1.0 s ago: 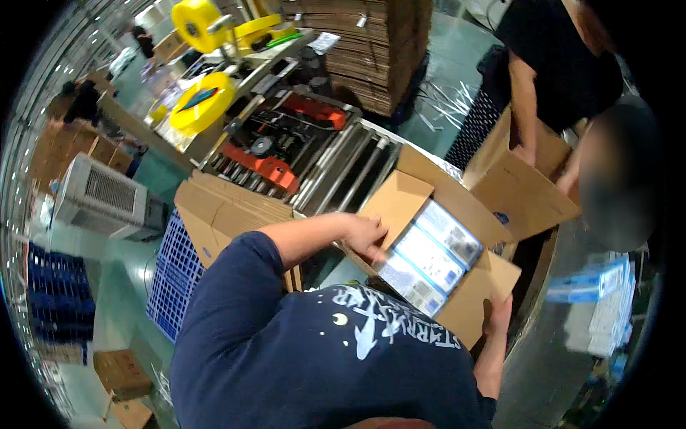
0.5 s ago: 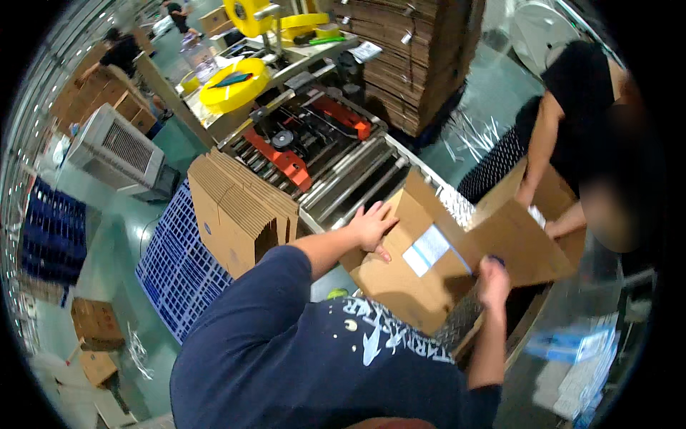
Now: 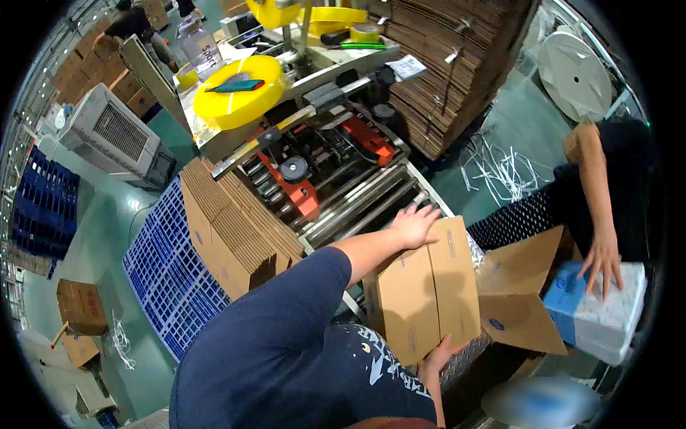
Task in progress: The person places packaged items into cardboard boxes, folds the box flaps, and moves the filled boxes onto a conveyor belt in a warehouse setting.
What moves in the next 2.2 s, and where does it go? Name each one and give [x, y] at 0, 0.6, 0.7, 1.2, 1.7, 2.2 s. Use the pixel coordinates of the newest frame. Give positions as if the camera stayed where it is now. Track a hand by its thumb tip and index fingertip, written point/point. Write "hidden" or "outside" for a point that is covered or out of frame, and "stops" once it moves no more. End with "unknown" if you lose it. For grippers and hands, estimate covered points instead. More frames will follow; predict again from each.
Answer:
filled cardboard box: [426, 287] [348, 163] [343, 157] [306, 154] [306, 154] hidden
flattened cardboard box: [210, 238] [210, 238] [210, 238] [206, 249] [233, 303] [301, 421]
left hand: [436, 243]/[434, 214] [376, 175]/[371, 143] [372, 186]/[365, 151] [243, 288]/[246, 264] [268, 307]/[273, 302] outside
right hand: [450, 334]/[468, 335] [408, 184]/[434, 182] [403, 169]/[428, 166] [363, 249]/[369, 244] [395, 386]/[403, 374] [442, 419]/[463, 412]

